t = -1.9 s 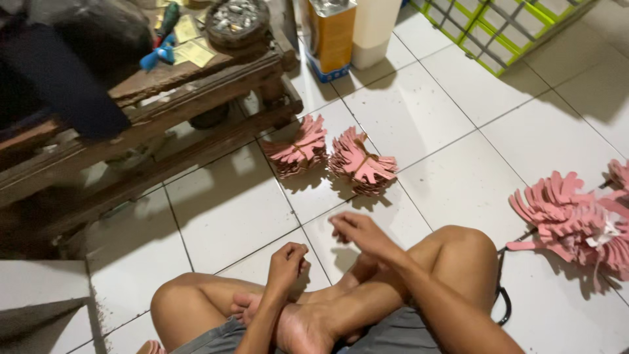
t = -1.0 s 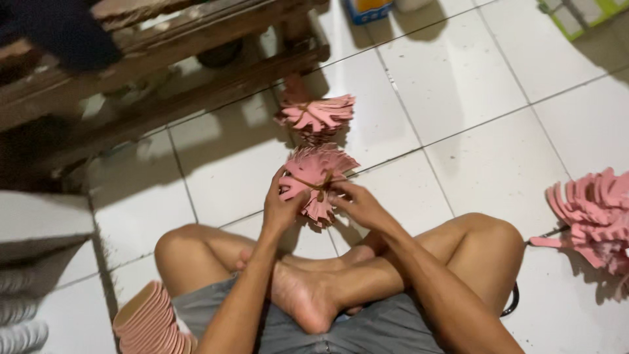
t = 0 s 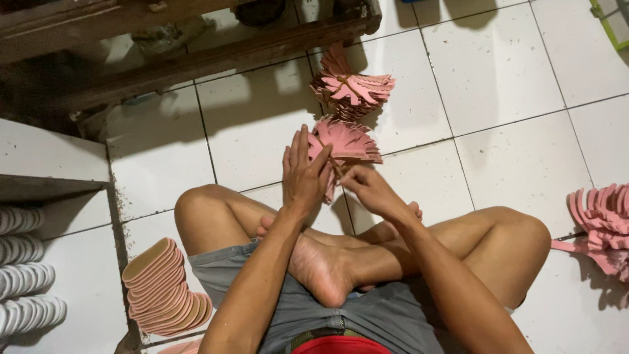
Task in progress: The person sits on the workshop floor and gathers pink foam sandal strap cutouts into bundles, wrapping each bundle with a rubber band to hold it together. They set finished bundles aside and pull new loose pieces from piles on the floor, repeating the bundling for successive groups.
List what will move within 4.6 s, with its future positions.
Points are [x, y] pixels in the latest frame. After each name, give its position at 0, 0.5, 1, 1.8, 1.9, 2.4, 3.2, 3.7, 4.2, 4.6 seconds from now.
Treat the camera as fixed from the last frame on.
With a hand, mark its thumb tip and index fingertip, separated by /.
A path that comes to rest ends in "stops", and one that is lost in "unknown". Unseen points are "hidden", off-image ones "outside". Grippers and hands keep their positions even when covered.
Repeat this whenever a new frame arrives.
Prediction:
bundle of pink foam strap cutouts: [340, 149] [335, 145] [329, 152] [334, 149] [335, 150] [335, 160] [321, 160] [305, 151] [311, 148] [303, 136]
tied bundle of pink foam strap cutouts: [352, 88] [352, 88] [352, 88] [352, 88] [352, 88] [352, 88] [352, 88] [353, 74] [470, 112] [475, 128]
brown tie strip: [334, 167] [330, 158] [391, 144] [402, 143] stops
left hand: [330, 165]/[330, 146] [328, 165]/[323, 157] [280, 153]/[281, 153] [312, 136]/[279, 117] [318, 141]/[290, 120] [306, 170]/[307, 147] [302, 160]/[303, 162] [303, 169]/[286, 134] [305, 165]/[303, 120] [301, 143]/[273, 98]
right hand: [341, 182]/[344, 189] [337, 178]/[337, 165] [383, 148]/[373, 154] [355, 160]/[358, 164] [352, 162]/[353, 161] [345, 181]/[350, 161] [323, 180]/[340, 166] [323, 106]/[325, 57] [437, 140]/[449, 99] [326, 185]/[309, 142]

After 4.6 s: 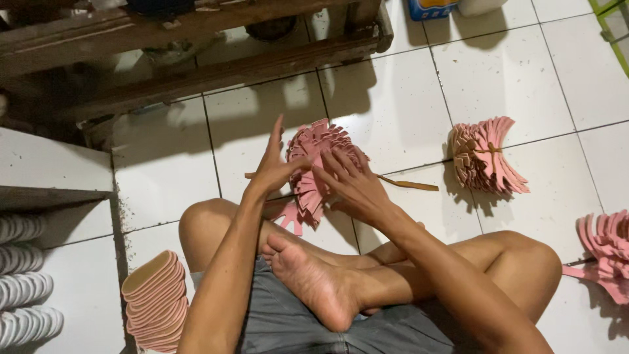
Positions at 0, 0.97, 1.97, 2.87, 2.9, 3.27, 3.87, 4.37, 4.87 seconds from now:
bundle of pink foam strap cutouts: [316, 165] [368, 213] stops
small stack of pink foam strap cutouts: hidden [387, 151] [308, 188] [294, 186] [295, 186] [298, 187] [306, 187] stops
left hand: [312, 166]/[286, 121] [347, 197]/[330, 161] [307, 186]/[335, 168] [298, 185]/[313, 158] [298, 185]/[314, 161] [296, 183]/[319, 172] [298, 181]/[322, 177] stops
right hand: [334, 207]/[320, 166] [390, 190]/[382, 163] [316, 195]/[318, 187] [300, 196]/[305, 187] [301, 195]/[306, 186] [317, 182]/[318, 177] [322, 187]/[322, 173] [315, 193]/[313, 181] [315, 194]/[320, 176]

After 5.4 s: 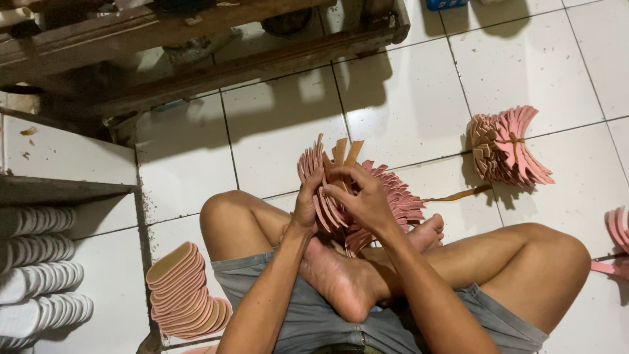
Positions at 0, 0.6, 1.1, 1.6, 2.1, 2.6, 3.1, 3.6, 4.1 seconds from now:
bundle of pink foam strap cutouts: [397, 200] [397, 200] [397, 200] [397, 200] [397, 200] [397, 200] [397, 200] [397, 200] [374, 193]
small stack of pink foam strap cutouts: [328, 177] [330, 180] [331, 178] [331, 176] [330, 176] [336, 132] [343, 144] [359, 109] [360, 115]
left hand: [315, 170]/[335, 165] [315, 168]/[323, 147] [294, 169]/[327, 146] [291, 170]/[321, 146] [290, 174]/[316, 146] [295, 141]/[321, 115] [333, 155]/[324, 138] [336, 190]/[329, 172] [351, 194]/[352, 180]
right hand: [328, 189]/[332, 173] [335, 182]/[337, 162] [331, 186]/[338, 158] [322, 199]/[331, 180] [326, 192]/[338, 178] [343, 166]/[340, 144] [348, 161]/[364, 117] [364, 143]/[344, 113] [383, 237]/[374, 200]

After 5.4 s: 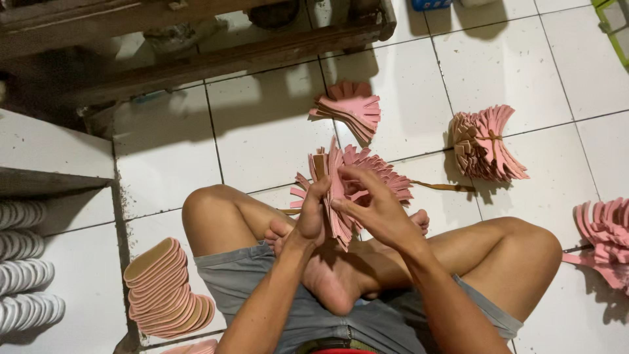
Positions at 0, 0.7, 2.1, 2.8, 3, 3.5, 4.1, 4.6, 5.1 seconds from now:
bundle of pink foam strap cutouts: [378, 177] [378, 177] [378, 177] [363, 176] [358, 182] [376, 179] stops
left hand: [327, 178]/[355, 170] [325, 174]/[351, 162] [328, 171]/[313, 151] [334, 179]/[334, 158] [322, 177]/[320, 158] [323, 188]/[314, 155] [349, 190]/[357, 150] [338, 192]/[366, 185] [333, 193]/[357, 179]
right hand: [335, 207]/[339, 169] [345, 195]/[342, 184] [345, 115]/[376, 71] [375, 206]/[360, 186] [381, 209]/[365, 192] [398, 186]/[392, 170] [348, 213]/[352, 184] [347, 216]/[353, 187] [343, 214]/[352, 191]

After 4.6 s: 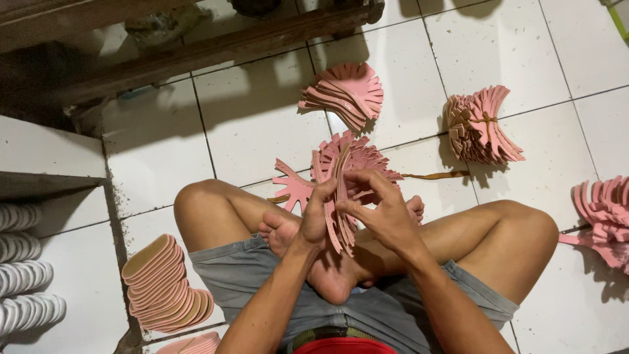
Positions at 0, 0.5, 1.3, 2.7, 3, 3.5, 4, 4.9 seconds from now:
bundle of pink foam strap cutouts: [360, 160] [360, 160] [360, 160] [341, 173] [344, 170] [355, 166] stops
left hand: [331, 181]/[360, 173] [325, 182]/[350, 167] [337, 174]/[341, 138] [281, 190]/[282, 187] [288, 163]/[294, 159] [334, 177]/[337, 158] [325, 164]/[327, 140] [336, 115]/[336, 121]
right hand: [340, 205]/[345, 175] [337, 203]/[345, 179] [338, 203]/[346, 167] [364, 196]/[359, 183] [365, 194]/[356, 182] [364, 187]/[359, 166] [378, 178]/[379, 163] [367, 98]/[369, 84]

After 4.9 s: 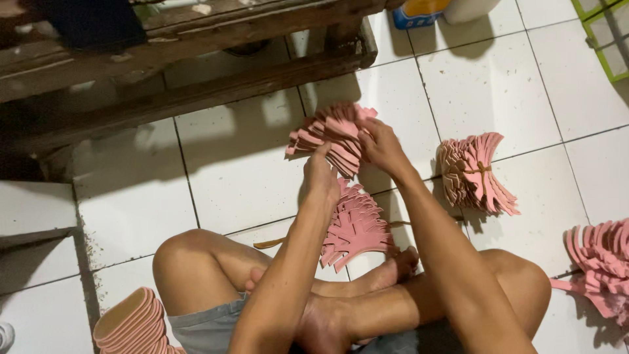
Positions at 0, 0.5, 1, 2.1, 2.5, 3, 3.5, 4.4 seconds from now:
bundle of pink foam strap cutouts: [356, 226] [356, 226] [356, 226] [362, 220] [368, 241] [367, 199] [345, 194] [367, 209]
tied bundle of pink foam strap cutouts: [475, 173] [475, 173] [475, 173] [475, 173] [475, 173] [463, 165] [473, 167] [473, 167]
brown tie strip: [396, 223] [396, 223] [396, 223] [396, 223] [396, 223] [396, 223] [385, 196] [417, 213]
small stack of pink foam strap cutouts: [332, 136] [317, 132] [216, 167] stops
left hand: [327, 148]/[327, 152] [328, 132]/[339, 131] [223, 160]/[233, 162] [359, 240]/[339, 180] [338, 237]/[336, 193] [337, 203]/[318, 156] [327, 196]/[314, 175] [353, 211]/[328, 159]
right hand: [358, 131]/[361, 116] [330, 130]/[340, 125] [232, 171]/[243, 148] [363, 230]/[378, 203] [446, 182]/[462, 172] [470, 171]/[501, 153] [387, 202]/[391, 174] [365, 205]/[368, 185]

